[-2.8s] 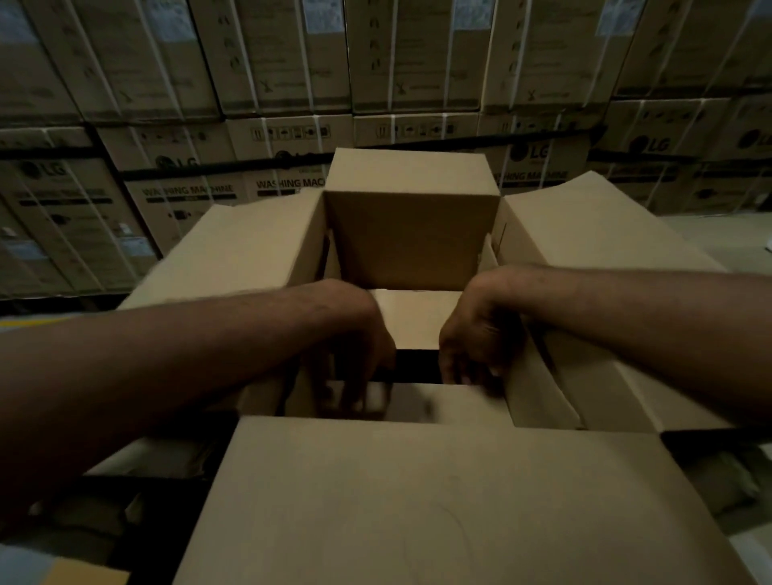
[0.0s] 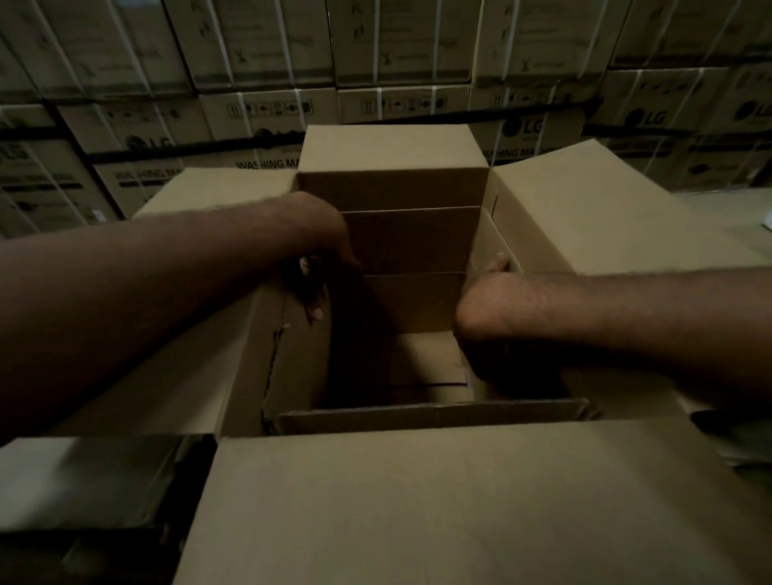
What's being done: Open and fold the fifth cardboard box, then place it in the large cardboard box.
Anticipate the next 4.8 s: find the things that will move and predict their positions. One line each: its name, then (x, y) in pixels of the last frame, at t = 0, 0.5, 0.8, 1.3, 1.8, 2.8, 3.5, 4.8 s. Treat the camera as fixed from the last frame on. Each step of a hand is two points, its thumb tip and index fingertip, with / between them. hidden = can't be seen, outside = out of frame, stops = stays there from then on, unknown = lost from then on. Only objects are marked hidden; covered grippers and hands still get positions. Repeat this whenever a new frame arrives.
small brown cardboard box: hidden hidden (395, 303) (399, 306) (393, 305) (404, 305) (412, 308) (618, 415)

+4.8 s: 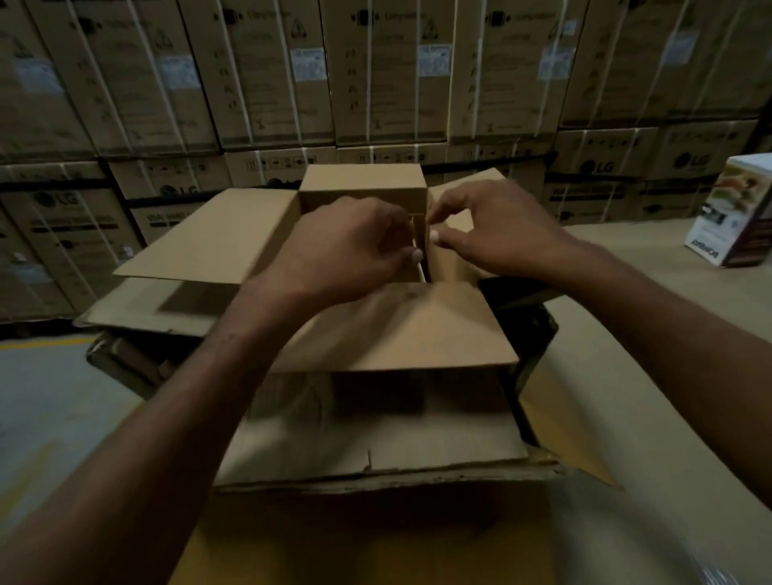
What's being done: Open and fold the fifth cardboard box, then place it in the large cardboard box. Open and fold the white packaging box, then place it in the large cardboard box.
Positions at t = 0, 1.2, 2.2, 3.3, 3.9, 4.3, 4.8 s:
left hand: (429, 252)/(426, 235) outside outside outside outside outside outside/(753, 236)
right hand: (432, 233)/(428, 219) outside outside outside outside outside (747, 216)/(736, 224)

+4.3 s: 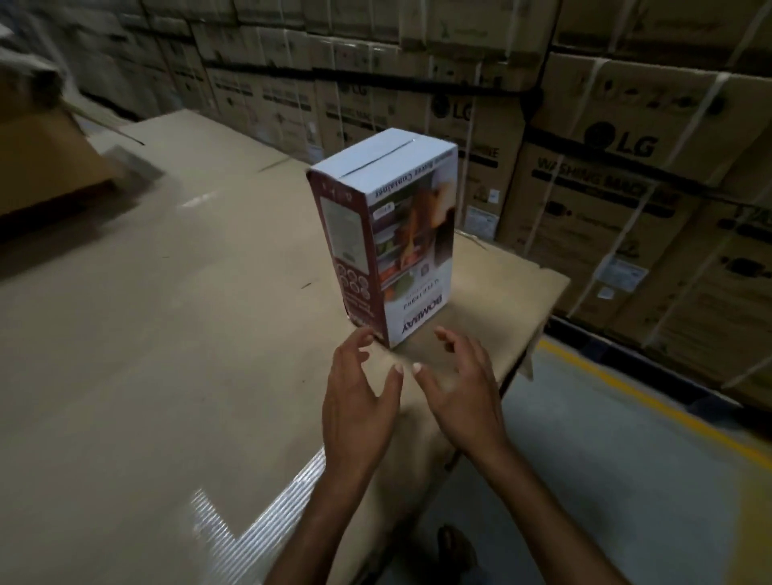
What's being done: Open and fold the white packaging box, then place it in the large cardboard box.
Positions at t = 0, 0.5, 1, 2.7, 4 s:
white Bombay container packaging box: (386, 236) (390, 230) (355, 246) outside hidden
left hand: (400, 364)/(371, 325) (367, 281)/(370, 286) (322, 298)/(342, 308) outside unknown
right hand: (419, 363)/(436, 328) (434, 262)/(427, 269) (411, 263)/(397, 275) outside unknown

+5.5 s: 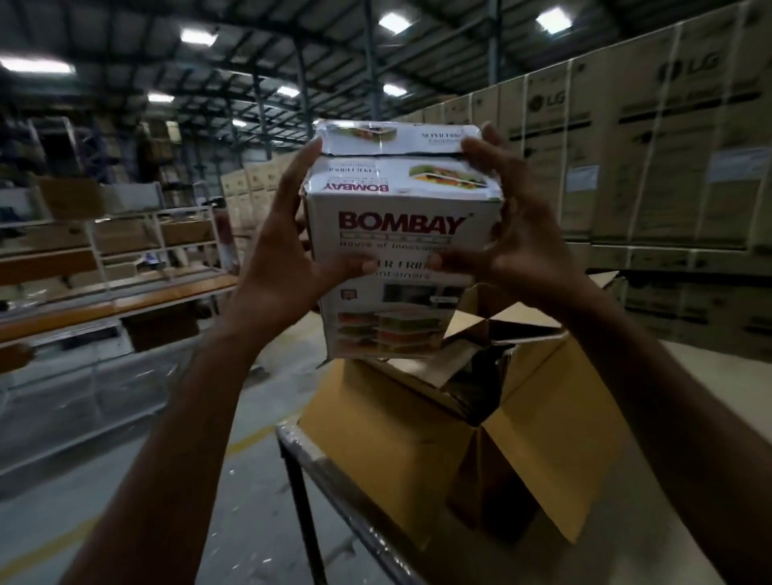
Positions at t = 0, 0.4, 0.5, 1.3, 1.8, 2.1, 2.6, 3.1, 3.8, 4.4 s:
white Bombay container packaging box: (398, 247) (402, 192) (413, 200) (455, 230) (479, 276) (483, 297) (485, 302) (479, 308) (476, 304) (467, 305)
left hand: (366, 271)/(318, 158) (375, 167)/(349, 100) unknown
right hand: (434, 256)/(464, 155) (442, 173)/(464, 104) unknown

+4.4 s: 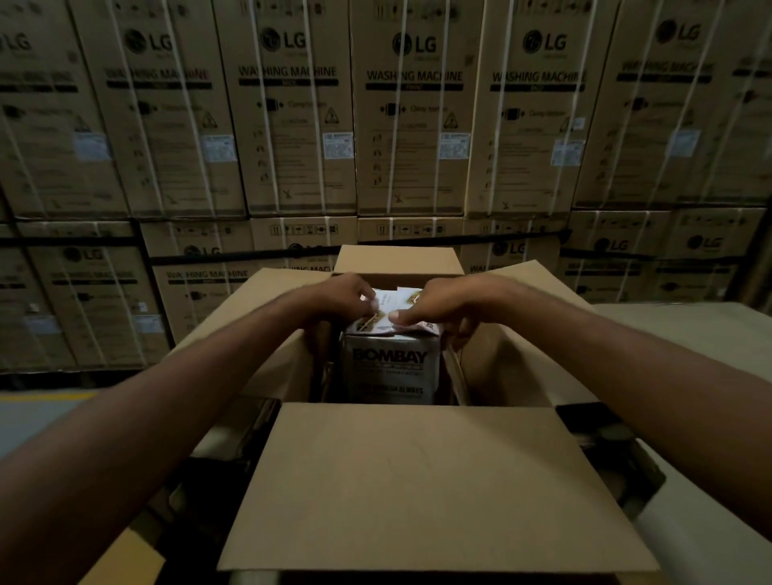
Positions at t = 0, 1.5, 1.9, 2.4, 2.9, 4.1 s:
white Bombay container packaging box: (392, 356) (411, 357) (392, 354) (388, 358) (391, 361) (416, 360)
left hand: (382, 305)/(380, 313) (405, 327)/(419, 326) (335, 294)/(332, 289) (362, 301)/(367, 313) (352, 373)/(359, 346) (400, 357)/(401, 368)
right hand: (394, 318)/(417, 311) (452, 336)/(433, 318) (432, 320)/(429, 331) (417, 299)/(407, 311) (393, 363)/(375, 343) (422, 320)/(406, 309)

